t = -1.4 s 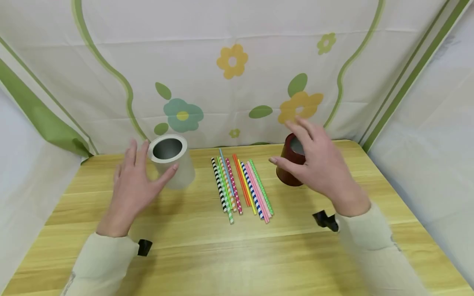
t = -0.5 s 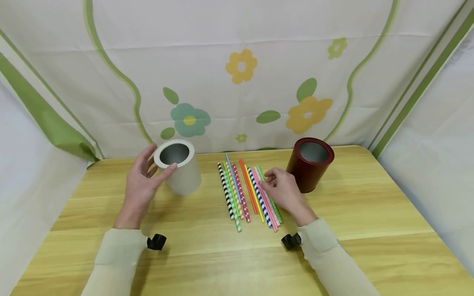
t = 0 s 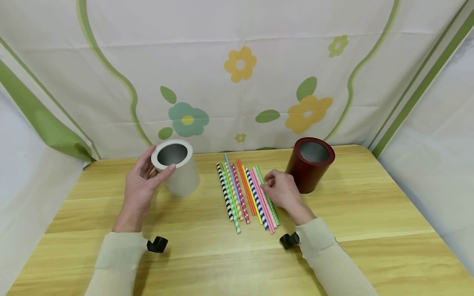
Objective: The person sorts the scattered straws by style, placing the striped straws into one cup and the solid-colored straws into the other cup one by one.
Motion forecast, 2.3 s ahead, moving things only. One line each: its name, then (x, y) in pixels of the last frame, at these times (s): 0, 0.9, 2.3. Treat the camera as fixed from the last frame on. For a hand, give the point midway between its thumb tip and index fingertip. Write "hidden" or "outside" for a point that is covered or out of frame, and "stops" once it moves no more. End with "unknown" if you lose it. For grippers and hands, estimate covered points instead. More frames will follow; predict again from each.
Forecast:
green patterned paper straw: (268, 197) (268, 196) (258, 172)
right hand: (263, 183) (263, 183) (260, 159)

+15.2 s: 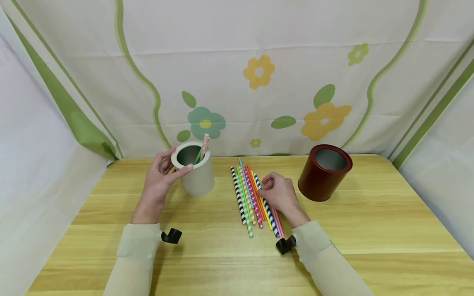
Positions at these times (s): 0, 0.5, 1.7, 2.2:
blue and white striped straw: (267, 205) (268, 202) (265, 179) (261, 172)
right hand: (260, 188) (263, 184) (271, 163) (270, 155)

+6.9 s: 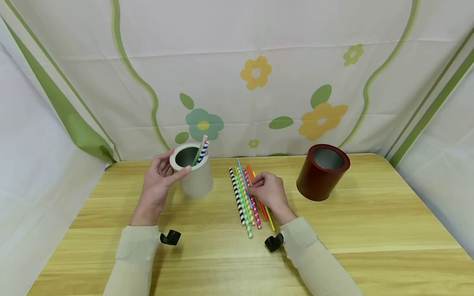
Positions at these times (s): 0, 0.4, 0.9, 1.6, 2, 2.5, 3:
magenta polka-dot straw: (253, 201) (253, 201) (252, 198) (252, 199) (252, 191) (253, 180) (254, 167)
right hand: (249, 188) (248, 189) (248, 189) (248, 188) (251, 178) (254, 171) (257, 159)

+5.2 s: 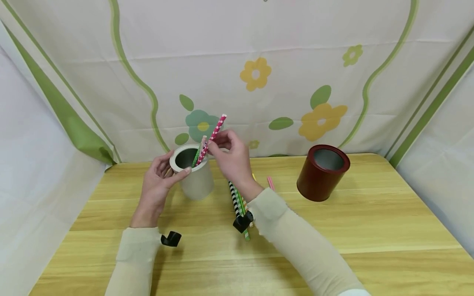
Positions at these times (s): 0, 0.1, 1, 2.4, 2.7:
magenta polka-dot straw: hidden (207, 147) (203, 153) (202, 157) (202, 157)

